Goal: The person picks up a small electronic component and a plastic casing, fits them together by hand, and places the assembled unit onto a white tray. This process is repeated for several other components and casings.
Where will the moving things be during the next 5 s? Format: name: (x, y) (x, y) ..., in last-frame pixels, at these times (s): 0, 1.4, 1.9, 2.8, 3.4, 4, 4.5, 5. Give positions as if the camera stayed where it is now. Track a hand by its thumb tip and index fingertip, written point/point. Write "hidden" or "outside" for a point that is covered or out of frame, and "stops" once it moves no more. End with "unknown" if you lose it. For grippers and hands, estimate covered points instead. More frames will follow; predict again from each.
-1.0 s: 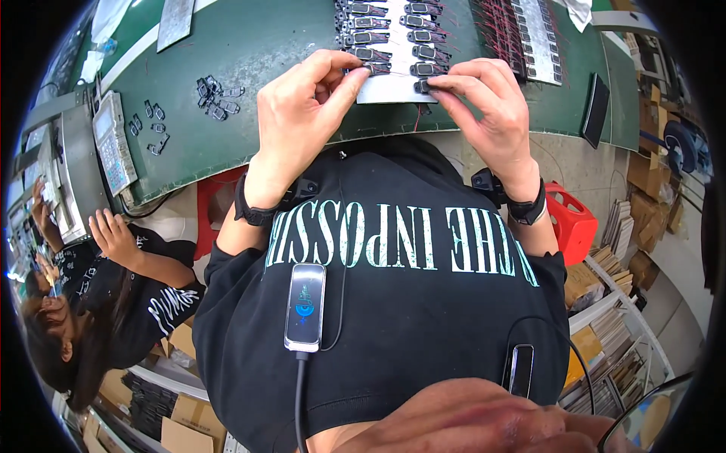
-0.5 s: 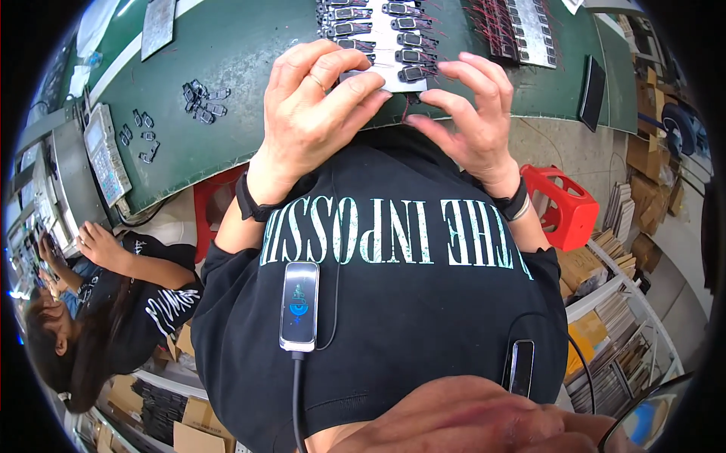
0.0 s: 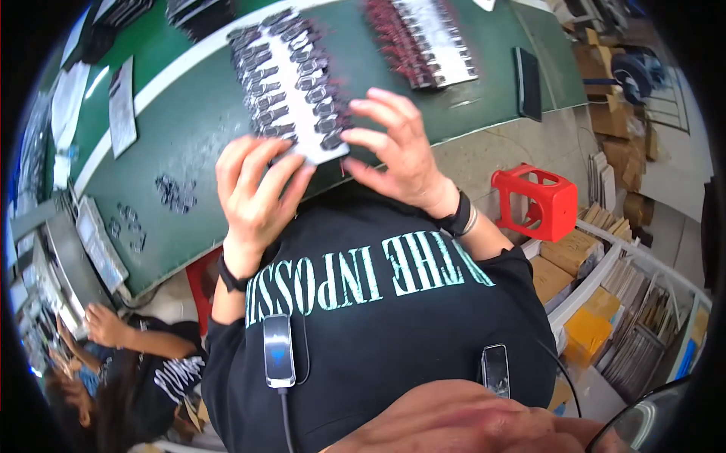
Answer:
black plastic casing: hidden hidden (188, 142) (228, 90) (262, 93) (270, 100) (264, 92) (273, 90)
small black component with red wires: hidden hidden hidden (327, 53) (272, 91) (287, 95) (273, 90) (278, 93)
left hand: (298, 170)/(294, 161) (196, 179)/(195, 169) (177, 145)/(172, 128) (209, 104)/(209, 90) (251, 108)/(253, 86) (244, 105)/(250, 92) (252, 101)/(253, 97) (261, 100)/(264, 93)
right hand: (361, 151)/(356, 133) outside outside (359, 31)/(326, 17) (283, 98)/(271, 84) (301, 95)/(286, 83) (299, 106)/(283, 92) (294, 94)/(288, 79)

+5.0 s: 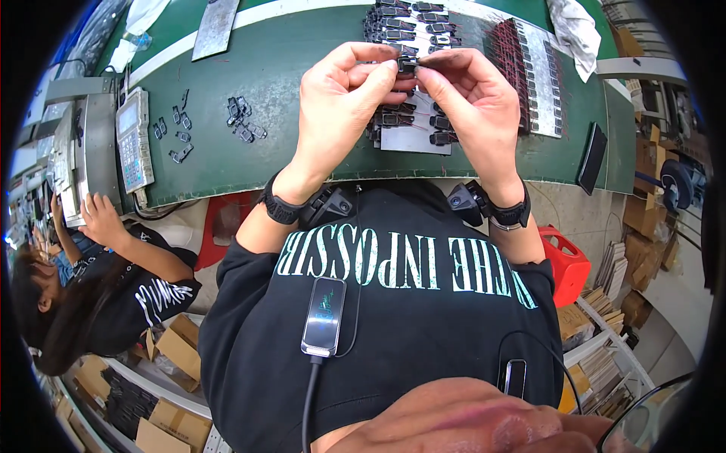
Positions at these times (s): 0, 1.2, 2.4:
black plastic casing: (406, 61) (401, 70) (395, 124)
small black component with red wires: (410, 67) (405, 70) (399, 125)
left hand: (392, 64)/(393, 60) (395, 78)/(393, 65) (384, 125)/(376, 110)
right hand: (426, 75)/(425, 59) (417, 77)/(424, 66) (465, 115)/(467, 87)

